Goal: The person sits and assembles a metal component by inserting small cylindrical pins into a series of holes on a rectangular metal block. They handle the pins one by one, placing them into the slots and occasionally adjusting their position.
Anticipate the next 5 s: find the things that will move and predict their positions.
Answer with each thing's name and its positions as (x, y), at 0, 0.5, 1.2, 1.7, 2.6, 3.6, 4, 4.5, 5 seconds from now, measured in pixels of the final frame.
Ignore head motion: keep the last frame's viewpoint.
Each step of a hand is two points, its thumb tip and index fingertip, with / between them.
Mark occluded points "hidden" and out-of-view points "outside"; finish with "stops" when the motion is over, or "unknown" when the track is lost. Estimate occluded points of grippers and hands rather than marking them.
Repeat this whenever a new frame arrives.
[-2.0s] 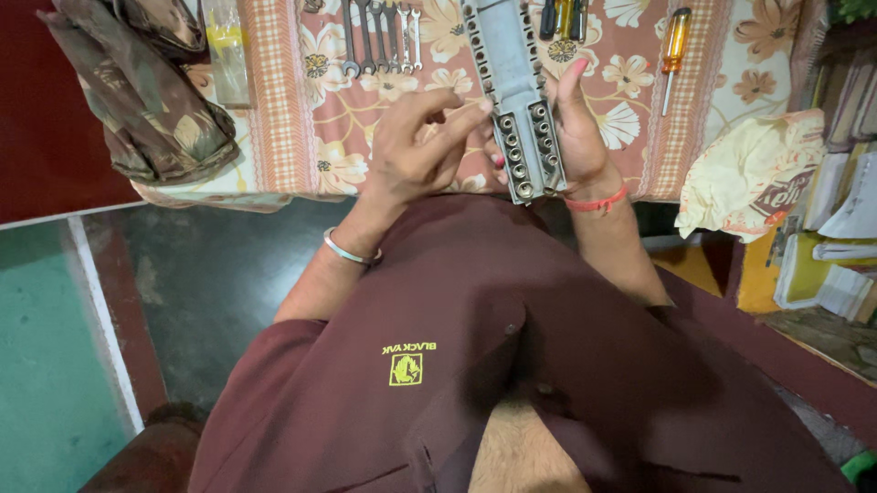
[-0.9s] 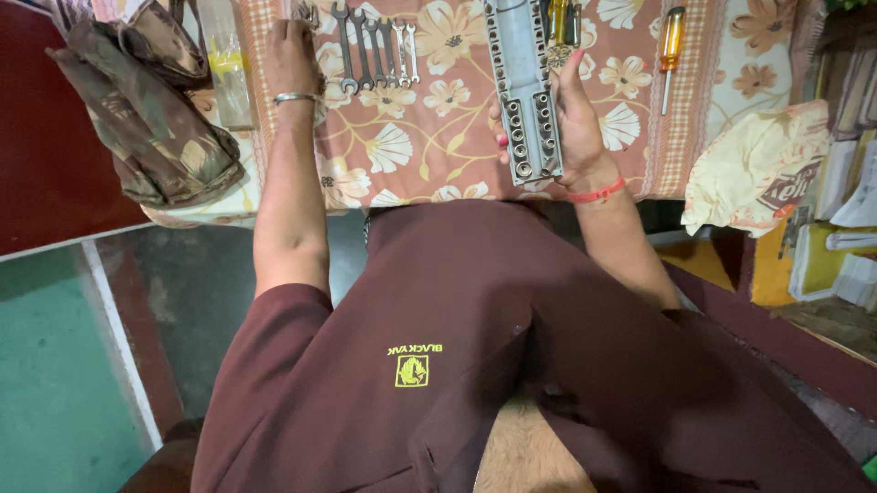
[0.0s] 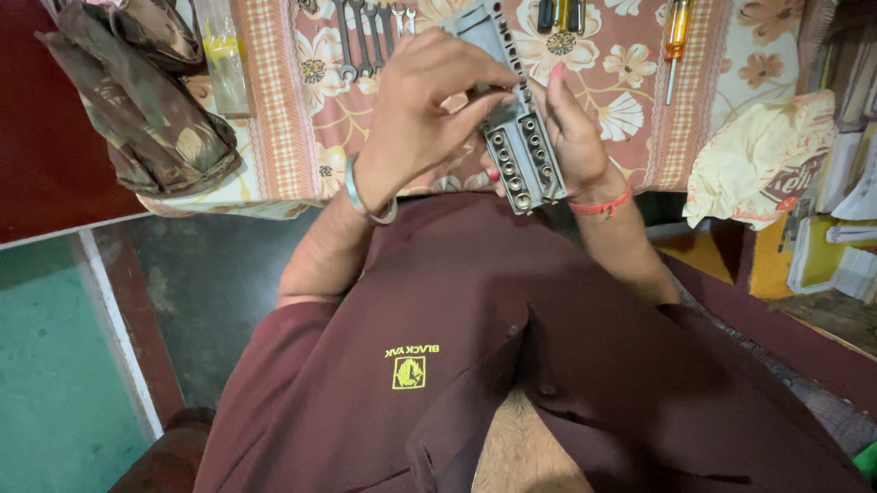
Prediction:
gray socket and bit holder: (504, 107) (507, 118) (500, 120) (501, 118) (499, 117) (500, 116) (500, 115) (493, 119) (489, 125)
small metal bit: (517, 88) (512, 77) (516, 91) (519, 101) (512, 88) (512, 91) (495, 88) (510, 99) (504, 109)
left hand: (502, 100)/(506, 76) (506, 83)/(504, 62) (491, 110)/(515, 84) (494, 102)/(520, 81) (492, 88)/(510, 69) (491, 98)/(510, 76) (487, 94)/(485, 73) (482, 107)/(501, 92) (491, 113)/(495, 97)
right hand: (568, 67)/(485, 90) (587, 66)/(477, 92) (555, 75)/(482, 112) (534, 88)/(480, 125) (531, 86)/(481, 127) (531, 89)/(485, 124) (532, 89)/(480, 120) (543, 79)/(475, 134) (530, 87)/(472, 140)

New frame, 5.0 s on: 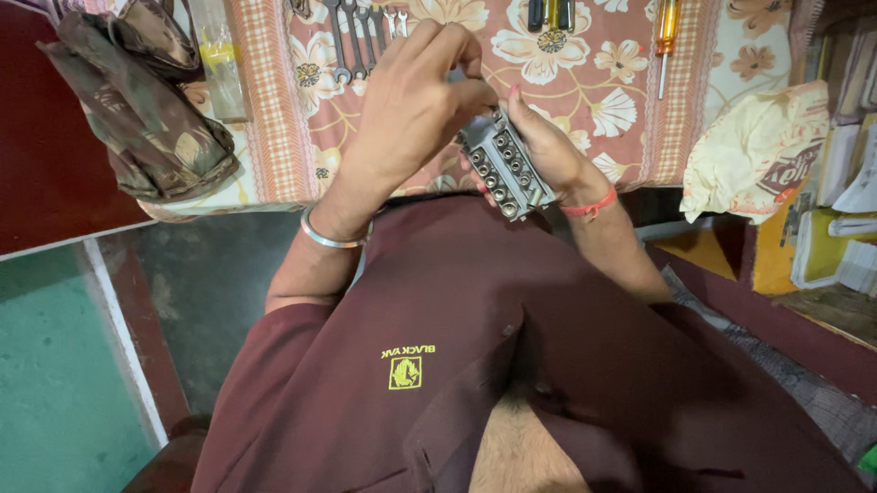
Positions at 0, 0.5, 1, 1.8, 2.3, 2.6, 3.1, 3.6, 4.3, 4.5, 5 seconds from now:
gray socket and bit holder: (482, 125) (486, 99) (486, 79) (495, 81) (489, 79) (489, 93) (489, 99) (489, 98) (484, 104) (484, 104) (486, 97)
small metal bit: hidden hidden hidden hidden (434, 43) (469, 59) (428, 35) (432, 38) (438, 34) (438, 32) hidden
left hand: (482, 112)/(486, 96) (320, 49)/(315, 17) (279, 63)/(263, 45) (294, 13)/(296, 9) (428, 58)/(429, 34) (471, 71)/(464, 41) (428, 46)/(421, 24) (424, 46)/(419, 28) (432, 37)/(422, 26) (432, 40)/(422, 29) (345, 12)/(336, 10)
right hand: (522, 86)/(465, 140) (529, 72)/(466, 91) (527, 58)/(462, 85) (533, 59)/(470, 85) (536, 55)/(461, 81) (532, 71)/(458, 96) (539, 74)/(463, 94) (539, 73)/(464, 101) (530, 80)/(455, 104) (530, 84)/(457, 111) (530, 75)/(461, 95)

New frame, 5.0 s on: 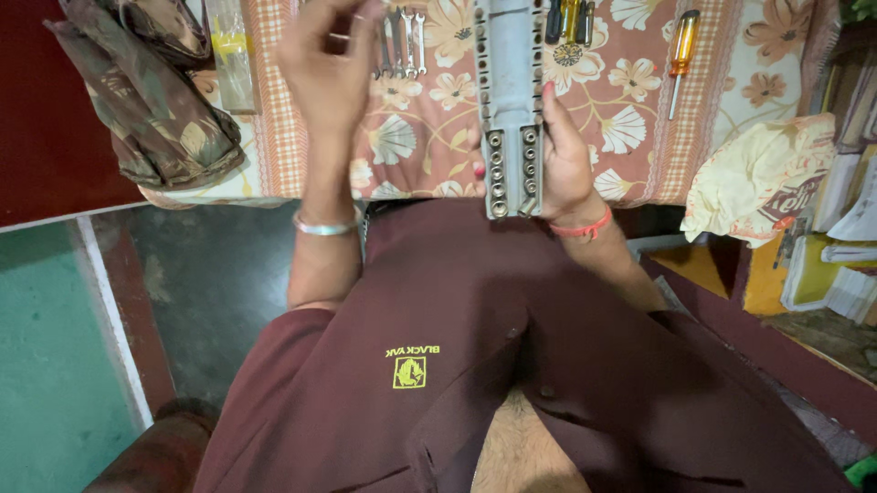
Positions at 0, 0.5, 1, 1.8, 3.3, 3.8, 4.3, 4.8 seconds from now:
gray socket and bit holder: (511, 107) (524, 91) (535, 89) (510, 98) (507, 108) (501, 112) (499, 113) (486, 132)
small metal bit: hidden hidden outside (460, 74) (459, 52) (466, 45) (463, 47) (492, 45)
left hand: (374, 10)/(365, 8) outside outside (459, 79)/(446, 37) (457, 53)/(444, 41) (465, 54)/(455, 35) (458, 57)/(447, 39) (476, 49)/(485, 27)
right hand: (556, 87)/(486, 103) (570, 70)/(501, 91) (581, 66)/(508, 91) (558, 76)/(483, 92) (553, 87)/(481, 110) (546, 93)/(479, 110) (545, 92)/(475, 114) (523, 108)/(462, 124)

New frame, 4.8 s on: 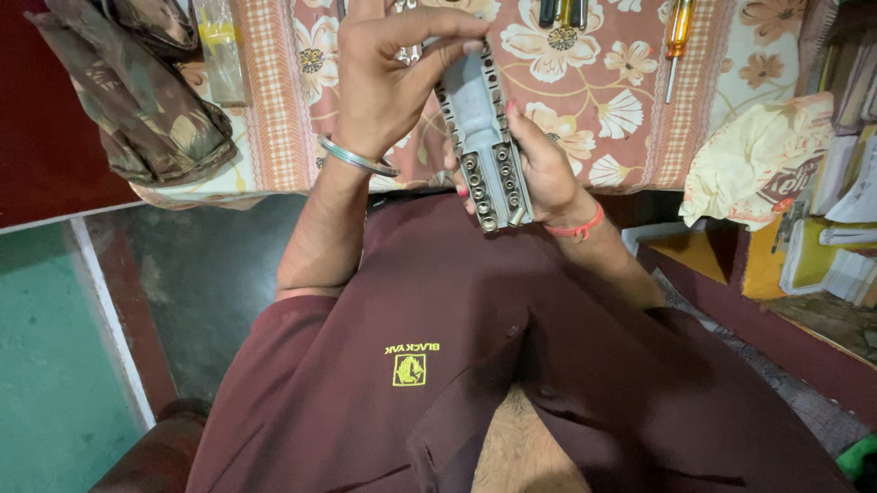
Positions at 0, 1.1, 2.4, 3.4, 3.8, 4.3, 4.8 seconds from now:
gray socket and bit holder: (480, 129) (479, 127) (492, 107) (511, 96) (505, 104) (509, 100) (511, 100)
small metal bit: hidden hidden hidden (470, 76) (433, 53) (417, 46) (441, 98)
left hand: (468, 44)/(476, 21) (457, 42)/(457, 21) outside (471, 90)/(456, 58) (436, 64)/(422, 41) (421, 49)/(419, 39) (445, 95)/(439, 84)
right hand: (517, 103)/(455, 120) (516, 99)/(458, 128) (533, 80)/(468, 104) (560, 67)/(483, 98) (553, 77)/(478, 105) (556, 75)/(484, 101) (556, 75)/(487, 100)

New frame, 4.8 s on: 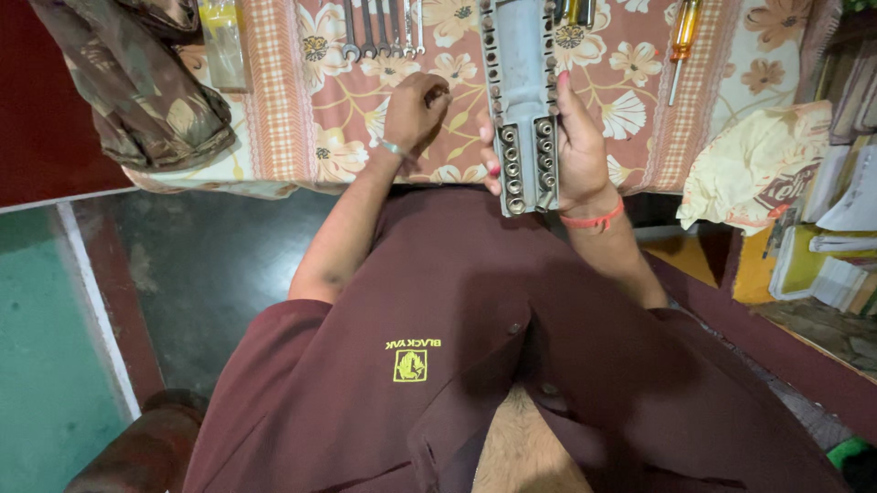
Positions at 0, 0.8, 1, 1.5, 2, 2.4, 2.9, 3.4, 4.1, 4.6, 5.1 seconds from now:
gray socket and bit holder: (522, 99) (536, 90) (539, 89) (530, 85) (501, 100) (494, 116) (494, 119) (495, 121) (495, 114) (508, 100) (520, 94)
small metal bit: hidden hidden hidden (403, 41) (489, 83) (514, 74) (509, 79) (509, 83) (514, 72) hidden hidden
right hand: (568, 75)/(498, 98) (590, 62)/(511, 92) (590, 63)/(517, 89) (585, 56)/(506, 87) (554, 75)/(476, 111) (541, 95)/(476, 119) (532, 99)/(471, 136) (540, 92)/(470, 122) (544, 86)/(471, 129) (559, 79)/(483, 93) (566, 74)/(495, 89)

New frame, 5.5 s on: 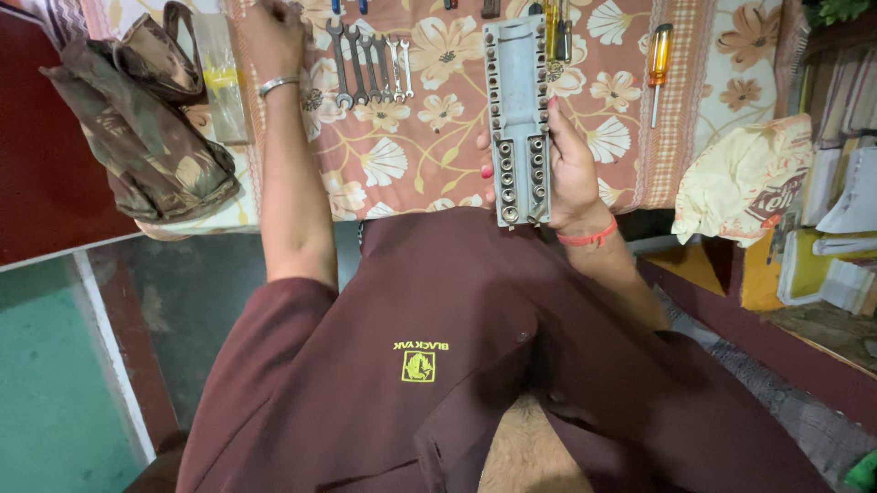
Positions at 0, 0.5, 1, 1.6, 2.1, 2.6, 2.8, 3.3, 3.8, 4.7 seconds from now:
gray socket and bit holder: (518, 120) (504, 122) (511, 126) (552, 117) (534, 112) (527, 104) (524, 104) (517, 111) (523, 116) (524, 109)
small metal bit: hidden (454, 89) (462, 68) (452, 101) hidden hidden hidden hidden hidden hidden
small metal bit: hidden hidden hidden hidden hidden (479, 71) (510, 91) (450, 70) (463, 84) (362, 89)
left hand: outside/(284, 3) (444, 93)/(445, 70) (453, 76)/(450, 62) (442, 96)/(441, 74) unknown
right hand: (561, 102)/(498, 113) (549, 98)/(476, 111) (554, 105)/(488, 116) (595, 103)/(531, 119) (576, 95)/(512, 111) (569, 86)/(502, 103) (569, 84)/(502, 108) (563, 90)/(492, 105) (567, 89)/(495, 113) (566, 87)/(502, 110)

